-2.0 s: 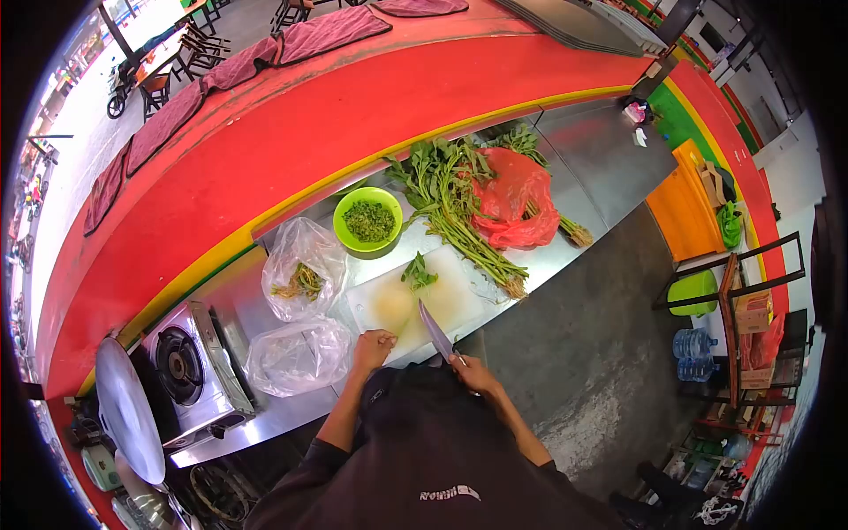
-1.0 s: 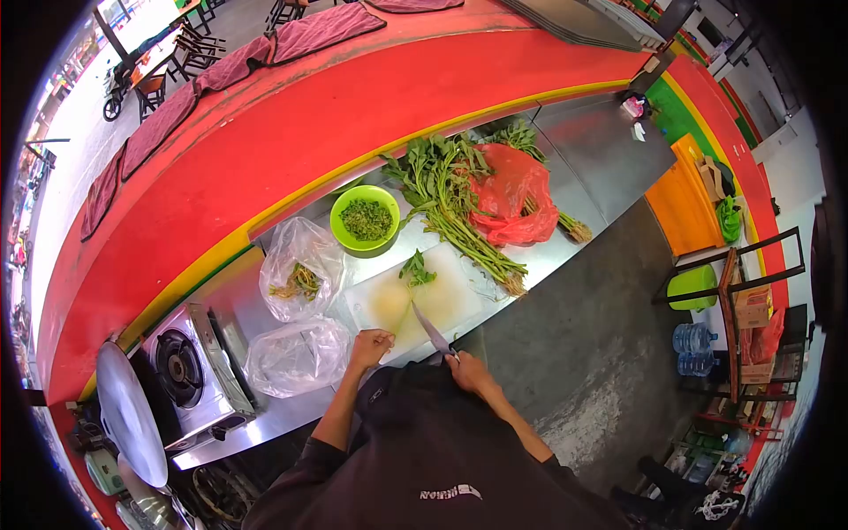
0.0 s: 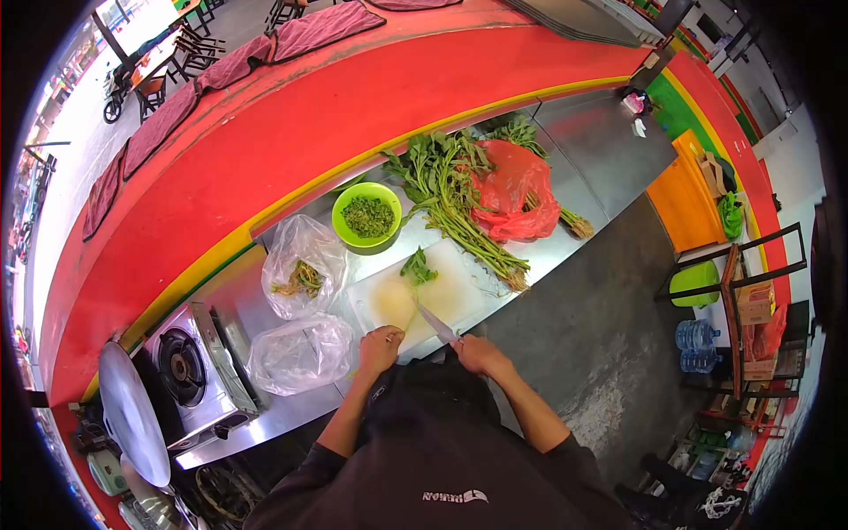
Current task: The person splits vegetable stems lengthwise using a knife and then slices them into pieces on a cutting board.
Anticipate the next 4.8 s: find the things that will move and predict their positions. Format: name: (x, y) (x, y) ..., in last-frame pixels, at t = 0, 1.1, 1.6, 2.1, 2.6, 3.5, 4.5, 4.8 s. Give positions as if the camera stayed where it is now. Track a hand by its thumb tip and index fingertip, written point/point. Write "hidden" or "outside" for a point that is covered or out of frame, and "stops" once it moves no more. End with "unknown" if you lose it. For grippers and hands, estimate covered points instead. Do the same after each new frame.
kitchen knife: (441, 329) (435, 327) (436, 332) (443, 301) (422, 296) (506, 265) (643, 271) (634, 270)
long green vegetable stem: (409, 319) (395, 324) (394, 337) (393, 301) (404, 300) (425, 290) (512, 285) (588, 292)
small sprig of green leaves: (419, 268) (419, 268) (419, 268) (420, 276) (388, 285) stops
left hand: (401, 335)/(400, 334) (380, 343)/(380, 342) (375, 358)/(378, 356) (383, 325)/(385, 322) (396, 320)/(396, 317) (412, 283)/(410, 275) (437, 275)/(437, 260) (555, 323)/(571, 283)
right hand: (453, 341)/(463, 349) (450, 348)/(464, 351) (451, 352)/(463, 355) (440, 327)/(449, 329) (430, 326)/(440, 330) (484, 305)/(485, 298) (613, 310)/(605, 315) (608, 310)/(603, 314)

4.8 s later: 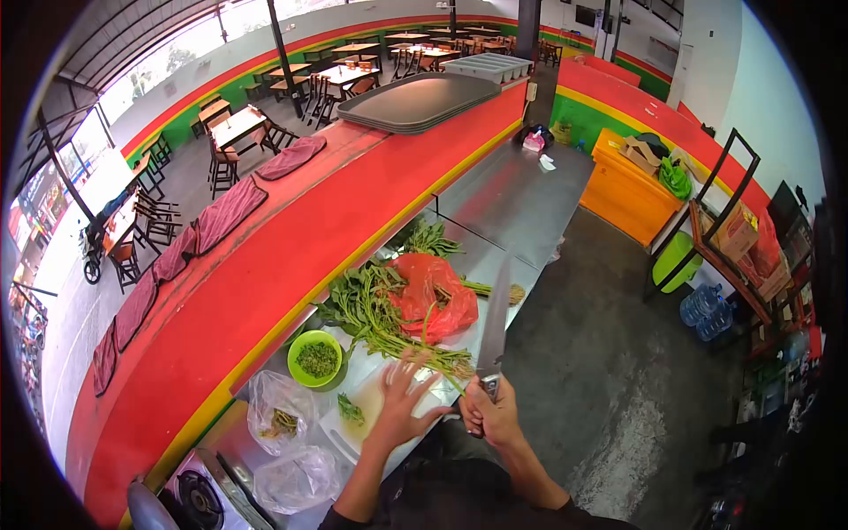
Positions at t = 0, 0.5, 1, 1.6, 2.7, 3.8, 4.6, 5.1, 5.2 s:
kitchen knife: (493, 337) (517, 358) (589, 429) (584, 486) (590, 469) (596, 479) (584, 487) (595, 490) (597, 490)
long green vegetable stem: (448, 376) (499, 421) (579, 467) (576, 505) (578, 485) (592, 487) (588, 493) stops
left hand: (445, 407)/(438, 372) (490, 417)/(493, 410) (549, 461)/(553, 456) (572, 512)/(571, 499) (577, 487)/(573, 479) (597, 488)/(592, 479) (588, 495)/(589, 488) stops
right hand: (474, 384)/(476, 387) (533, 414)/(521, 410) (609, 453)/(592, 441) (603, 505)/(587, 493) (613, 493)/(589, 475) (617, 496)/(606, 481) (607, 503)/(596, 488) unknown

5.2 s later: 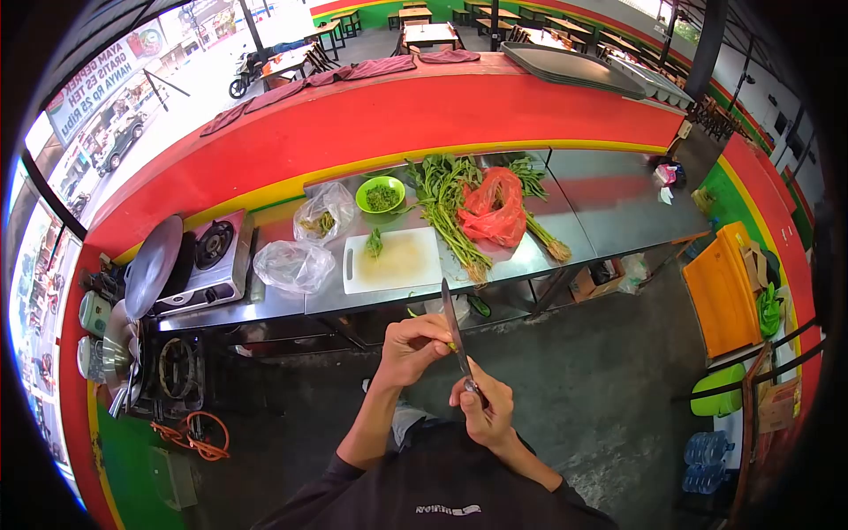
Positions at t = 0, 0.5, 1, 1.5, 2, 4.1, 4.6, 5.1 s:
kitchen knife: (457, 341) (449, 342) (443, 347) (447, 335) (452, 328) (448, 321) (462, 305) (466, 299)
long green vegetable stem: (448, 344) (441, 348) (436, 344) (438, 331) (444, 333) (451, 328) (461, 325) (465, 318)
left hand: (448, 348)/(451, 341) (441, 350)/(444, 344) (438, 345)/(439, 341) (441, 330)/(445, 324) (448, 337)/(446, 337) (450, 330)/(447, 331) (464, 322)/(463, 324) (462, 320)/(462, 320)
right hand: (463, 395)/(463, 355) (456, 396)/(457, 359) (448, 393)/(450, 358) (453, 386)/(455, 351) (459, 379)/(460, 345) (462, 374)/(463, 343) (474, 361)/(473, 330) (477, 357)/(477, 324)

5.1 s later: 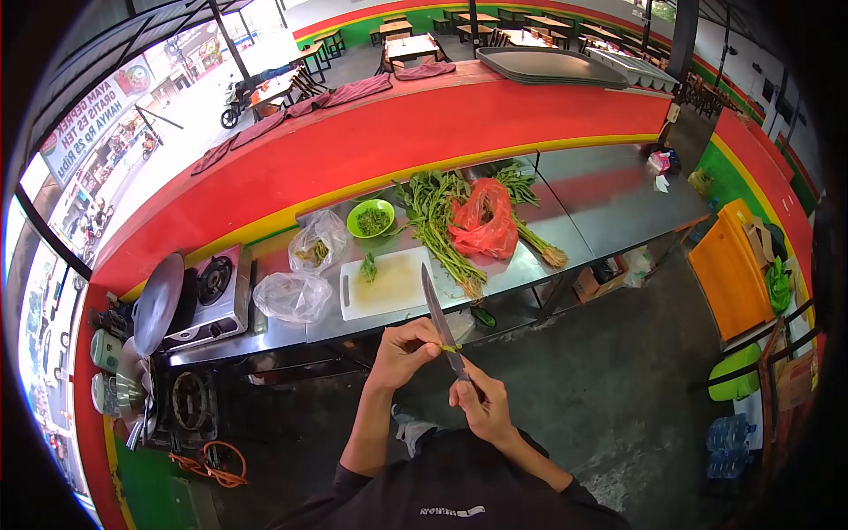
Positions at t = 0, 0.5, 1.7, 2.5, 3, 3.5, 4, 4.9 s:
kitchen knife: (443, 329) (430, 344) (434, 351) (417, 348) (425, 347) (421, 342) (423, 352) (426, 353)
long green vegetable stem: (443, 347) (430, 347) (429, 365) (419, 365) (424, 364) (416, 345) (420, 358) (426, 357)
left hand: (439, 350)/(441, 349) (423, 348)/(428, 349) (431, 367)/(431, 366) (419, 370)/(420, 368) (424, 369)/(420, 368) (415, 351)/(411, 354) (415, 363)/(417, 364) (417, 361)/(418, 362)
right hand: (458, 385)/(456, 352) (448, 395)/(444, 364) (447, 403)/(442, 376) (436, 402)/(431, 375) (441, 400)/(436, 375) (439, 395)/(434, 371) (443, 403)/(438, 379) (444, 406)/(438, 381)

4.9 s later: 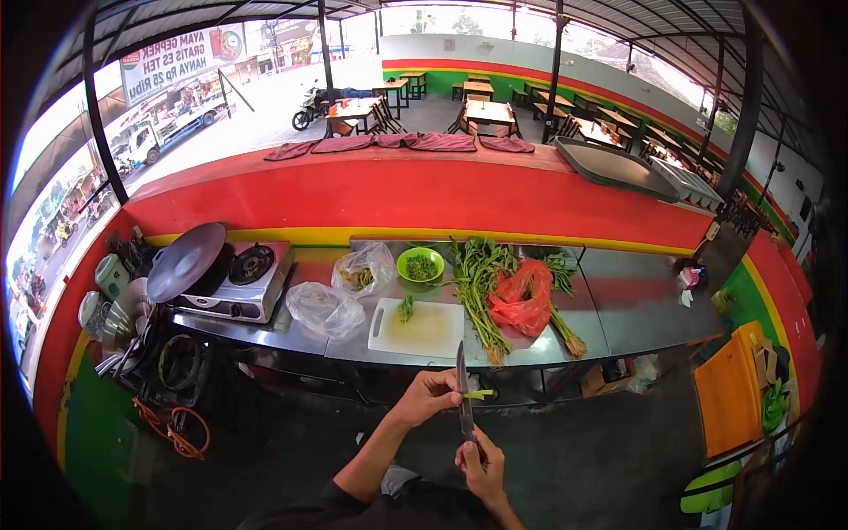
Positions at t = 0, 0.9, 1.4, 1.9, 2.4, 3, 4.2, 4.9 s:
kitchen knife: (464, 394) (468, 391) (469, 394) (465, 393) (484, 392) (488, 390) (436, 290) (434, 280)
long green vegetable stem: (468, 395) (472, 402) (470, 415) (470, 407) (484, 414) (490, 411) (435, 301) (429, 272)
left hand: (460, 396)/(458, 398) (467, 406)/(464, 405) (467, 419)/(463, 417) (466, 410)/(462, 407) (483, 417)/(478, 412) (488, 410)/(482, 409) (428, 299)/(427, 301) (424, 270)/(428, 276)
right hand: (466, 443)/(465, 421) (469, 441)/(470, 420) (471, 444)/(470, 422) (469, 439)/(469, 417) (487, 437)/(487, 415) (489, 437)/(495, 413) (423, 322)/(433, 308) (422, 310)/(430, 297)

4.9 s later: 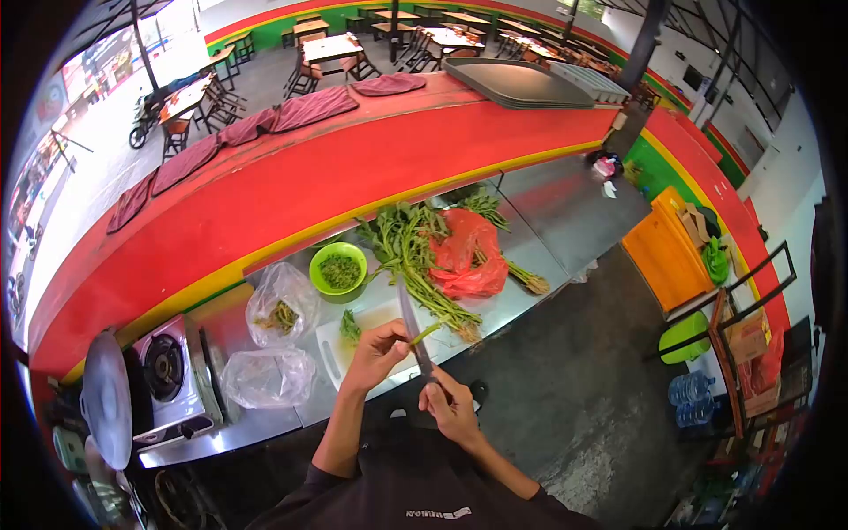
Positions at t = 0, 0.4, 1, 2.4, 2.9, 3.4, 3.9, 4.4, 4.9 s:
kitchen knife: (416, 339) (400, 341) (379, 344) (391, 342) (409, 350) (417, 351) (420, 352) (406, 345) (403, 344)
long green vegetable stem: (413, 341) (393, 336) (381, 343) (399, 356) (417, 341) (433, 346) (439, 334) (424, 307) (425, 305)
left hand: (409, 345)/(411, 344) (388, 349)/(392, 346) (374, 350)/(377, 350) (390, 359)/(391, 360) (401, 352)/(404, 352) (414, 364)/(413, 365) (414, 355)/(415, 357) (401, 350)/(401, 353) (398, 347)/(396, 348)
right hand: (428, 388)/(423, 363) (413, 388)/(407, 362) (394, 391)/(391, 367) (403, 389)/(400, 366) (419, 396)/(417, 372) (427, 396)/(425, 371) (429, 398)/(428, 374) (417, 391)/(415, 367) (413, 391)/(411, 366)

